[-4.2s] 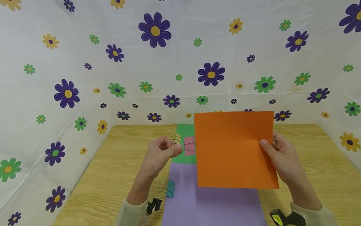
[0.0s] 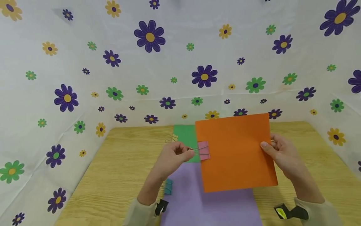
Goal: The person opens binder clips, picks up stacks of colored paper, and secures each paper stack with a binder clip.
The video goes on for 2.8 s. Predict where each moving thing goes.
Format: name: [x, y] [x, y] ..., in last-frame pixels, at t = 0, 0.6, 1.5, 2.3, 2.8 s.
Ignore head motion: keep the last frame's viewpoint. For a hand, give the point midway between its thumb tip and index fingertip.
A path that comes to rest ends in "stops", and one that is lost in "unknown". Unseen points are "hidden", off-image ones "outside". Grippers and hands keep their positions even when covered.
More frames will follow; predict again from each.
orange paper stack: [236, 153] [250, 154] [271, 156] [279, 159] [286, 162]
pink binder clip: [203, 151] [216, 150] [237, 151] [248, 153] [255, 156]
left hand: [184, 152] [197, 151] [219, 148] [228, 153] [235, 154]
right hand: [250, 139] [264, 141] [282, 143] [287, 148] [293, 150]

